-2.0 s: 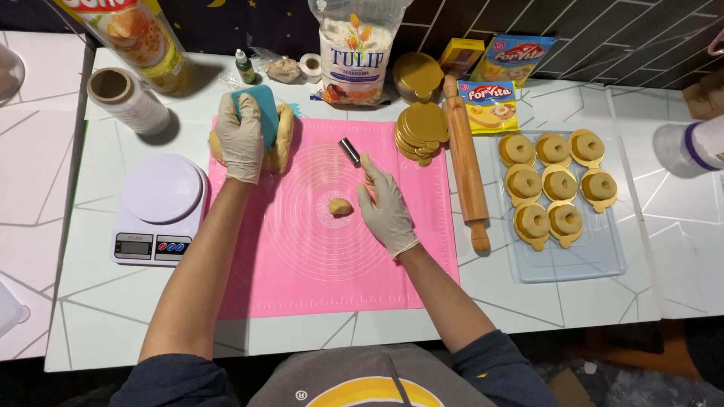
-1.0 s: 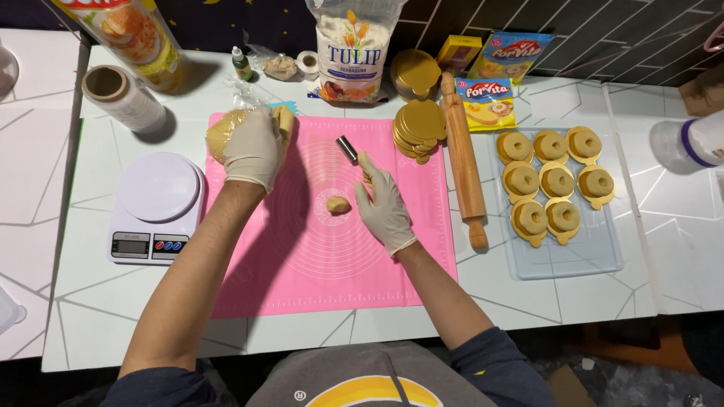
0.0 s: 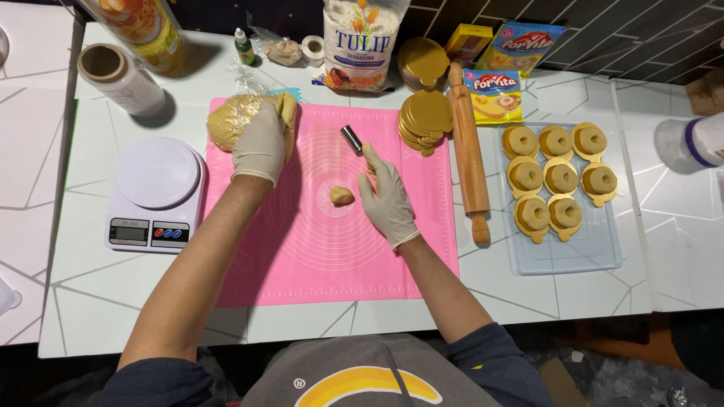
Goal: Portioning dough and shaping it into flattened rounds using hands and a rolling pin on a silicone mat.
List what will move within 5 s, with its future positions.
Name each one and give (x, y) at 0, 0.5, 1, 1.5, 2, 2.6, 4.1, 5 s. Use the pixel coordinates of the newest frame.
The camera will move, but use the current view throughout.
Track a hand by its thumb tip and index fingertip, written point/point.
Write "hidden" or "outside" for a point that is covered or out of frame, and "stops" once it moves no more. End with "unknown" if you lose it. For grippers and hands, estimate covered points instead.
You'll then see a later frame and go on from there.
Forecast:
blue plastic dough scraper: hidden hidden (274, 138) (265, 117) hidden hidden (286, 93) (312, 139)
left hand: (291, 121)/(279, 120) (293, 121)/(279, 118) (276, 117)/(267, 124) (262, 90)/(250, 103) (286, 77)/(283, 80) (290, 88)/(289, 85) (288, 90)/(277, 97) (288, 148)/(277, 139)

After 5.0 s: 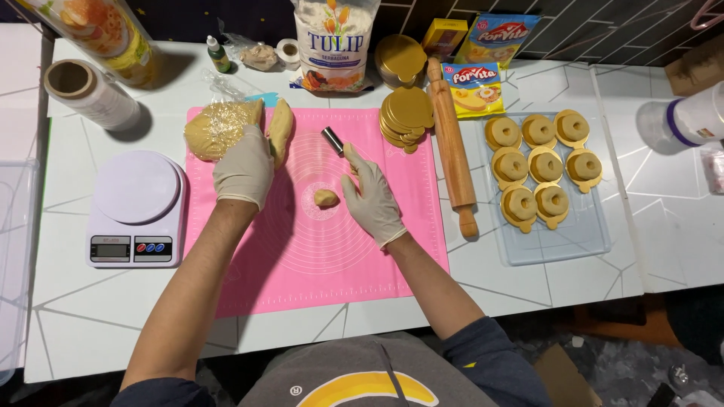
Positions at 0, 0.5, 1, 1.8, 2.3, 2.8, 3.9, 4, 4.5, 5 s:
blue plastic dough scraper: (289, 145) (306, 175) (407, 121) (370, 130) stops
long dough strip: (281, 131) (281, 131) (284, 120) (362, 161) (383, 178) stops
left hand: (267, 154)/(255, 146) (294, 169)/(297, 170) (305, 148)/(277, 114) (342, 156)/(345, 147) (217, 115)/(203, 114) (226, 93)/(229, 98) (267, 134)/(267, 109) (265, 120)/(262, 106) (266, 111)/(264, 111) (253, 159)/(225, 151)
right hand: (345, 180)/(347, 147) (347, 185)/(342, 157) (411, 140)/(417, 126) (375, 167)/(381, 146) (382, 155)/(376, 145) (377, 155)/(373, 145) stops

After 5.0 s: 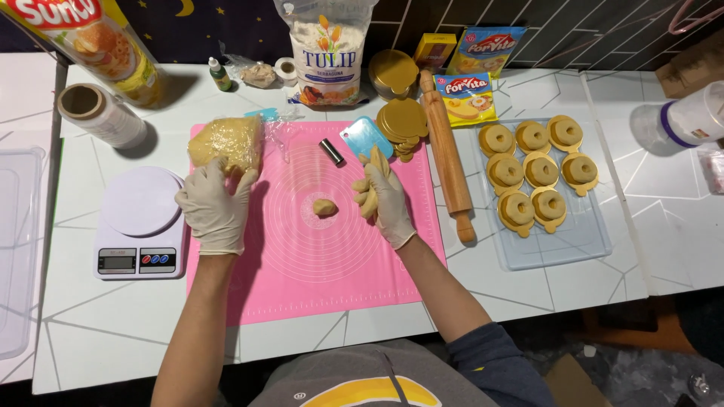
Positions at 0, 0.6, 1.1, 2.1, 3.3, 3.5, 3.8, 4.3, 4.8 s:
long dough strip: (373, 184) (371, 186) (372, 185) (346, 196) (329, 211) (334, 219) (336, 214) (336, 206) (358, 190)
small dough ball: (325, 207) (325, 207) (325, 207) (321, 215) hidden hidden hidden hidden (297, 194)
left hand: (252, 173)/(226, 165) (251, 161)/(243, 161) (262, 158)/(230, 119) (330, 235)/(326, 201) (319, 221)/(316, 208) (323, 236)/(320, 211) (326, 236)/(323, 199) (340, 232)/(333, 197) (310, 200)/(303, 179)
right hand: (369, 166)/(363, 157) (367, 166)/(363, 157) (370, 165)/(364, 155) (343, 199)/(333, 186) (324, 228)/(318, 202) (335, 237)/(331, 209) (329, 231)/(334, 206) (332, 211)/(333, 189) (350, 202)/(354, 176)

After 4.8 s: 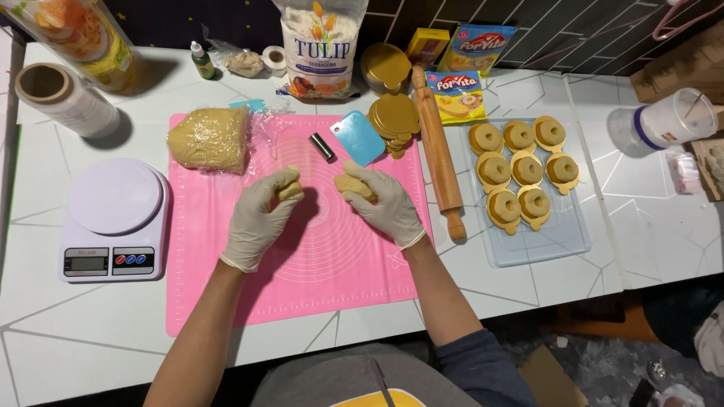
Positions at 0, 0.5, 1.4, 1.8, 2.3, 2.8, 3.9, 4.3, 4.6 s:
long dough strip: (354, 187) (338, 205) (338, 208) (340, 207) (341, 207) (341, 207) (333, 202) stops
small dough ball: (290, 190) (311, 207) (310, 210) (310, 210) (310, 210) (310, 210) (290, 193) (174, 167) (107, 182)
left hand: (303, 196)/(296, 175) (318, 218)/(312, 187) (154, 278)/(111, 266) (157, 272)/(114, 269) (152, 273)/(118, 267) (159, 248)/(139, 255) (301, 204)/(292, 173) (196, 157)/(177, 154) (125, 179)/(98, 171)
right hand: (345, 199)/(350, 172) (328, 230)/(326, 181) (332, 213)/(335, 211) (332, 213)/(322, 198) (332, 215)/(322, 195) (331, 219)/(323, 191) (327, 214)/(326, 187) (327, 212)/(325, 187) (328, 207)/(322, 183)

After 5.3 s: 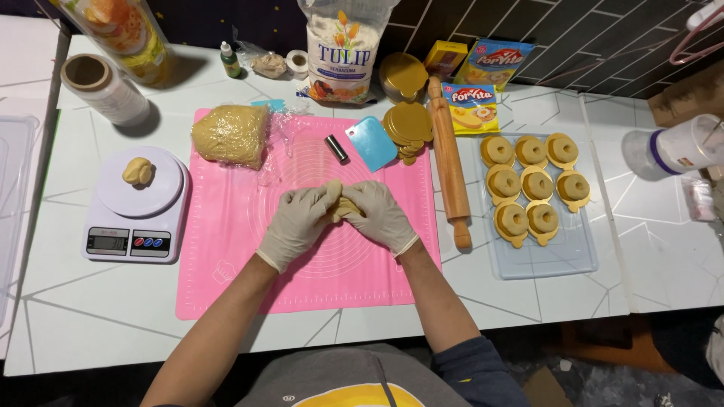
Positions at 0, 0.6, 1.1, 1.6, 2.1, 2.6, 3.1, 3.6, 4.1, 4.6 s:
blue plastic dough scraper: (371, 144) (371, 144) (371, 144) (371, 144) (371, 144) (371, 144) (357, 139) (355, 136) (371, 138) (371, 206)
left hand: (337, 215)/(336, 192) (330, 218)/(327, 198) (329, 213)/(326, 193) (332, 219)/(329, 202) (335, 225)/(327, 201) (332, 225)/(325, 199) (334, 225)/(327, 202) (333, 225)/(325, 203) (335, 223)/(327, 195) (324, 225)/(320, 200)
right hand: (337, 214)/(334, 192) (330, 228)/(332, 194) (353, 212)/(351, 191) (341, 205)/(348, 179) (355, 160)/(389, 135) (361, 157)/(397, 123) (360, 130)/(372, 103) (338, 152)/(372, 115) (370, 135)/(379, 142) (418, 181)/(358, 186)

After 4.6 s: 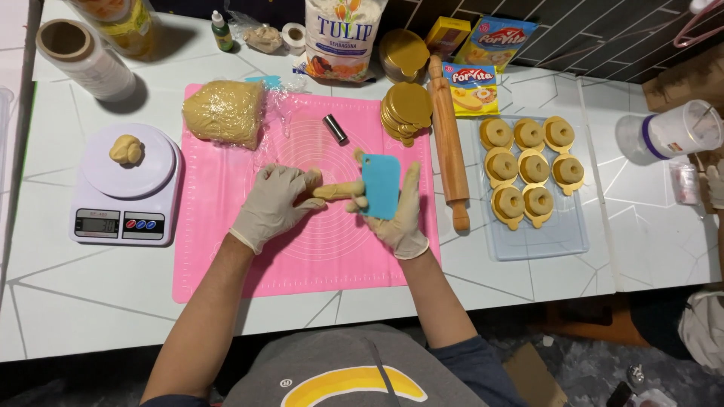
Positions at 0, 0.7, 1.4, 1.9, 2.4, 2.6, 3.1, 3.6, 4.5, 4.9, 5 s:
blue plastic dough scraper: (380, 185) (331, 180) (322, 156) (378, 161) (371, 164) (370, 163) (372, 164) (344, 185) (332, 177) (385, 156) (387, 157)
long dough strip: (342, 190) (350, 190) (352, 189) (354, 191) (354, 191) (354, 191) (354, 191) (358, 192) stops
small dough chunk: hidden hidden hidden (249, 146) (150, 150) stops
left hand: (322, 206)/(318, 181) (323, 205)/(316, 185) (323, 202)/(316, 188) (267, 154)/(251, 145) (228, 145)/(213, 130) (309, 167)/(306, 155) (325, 181)/(319, 170) (330, 201)/(327, 183) (328, 196)/(325, 181) (319, 182)/(313, 176) (283, 156)/(281, 145)
right hand: (422, 162)/(361, 166) (332, 176)/(345, 162) (322, 157)/(342, 143) (389, 145)/(387, 142) (378, 147)/(382, 137) (381, 147)/(382, 140) (379, 147)/(379, 143) (346, 178)/(357, 170) (336, 185)/(353, 171) (393, 146)/(397, 139) (400, 146)/(397, 143)

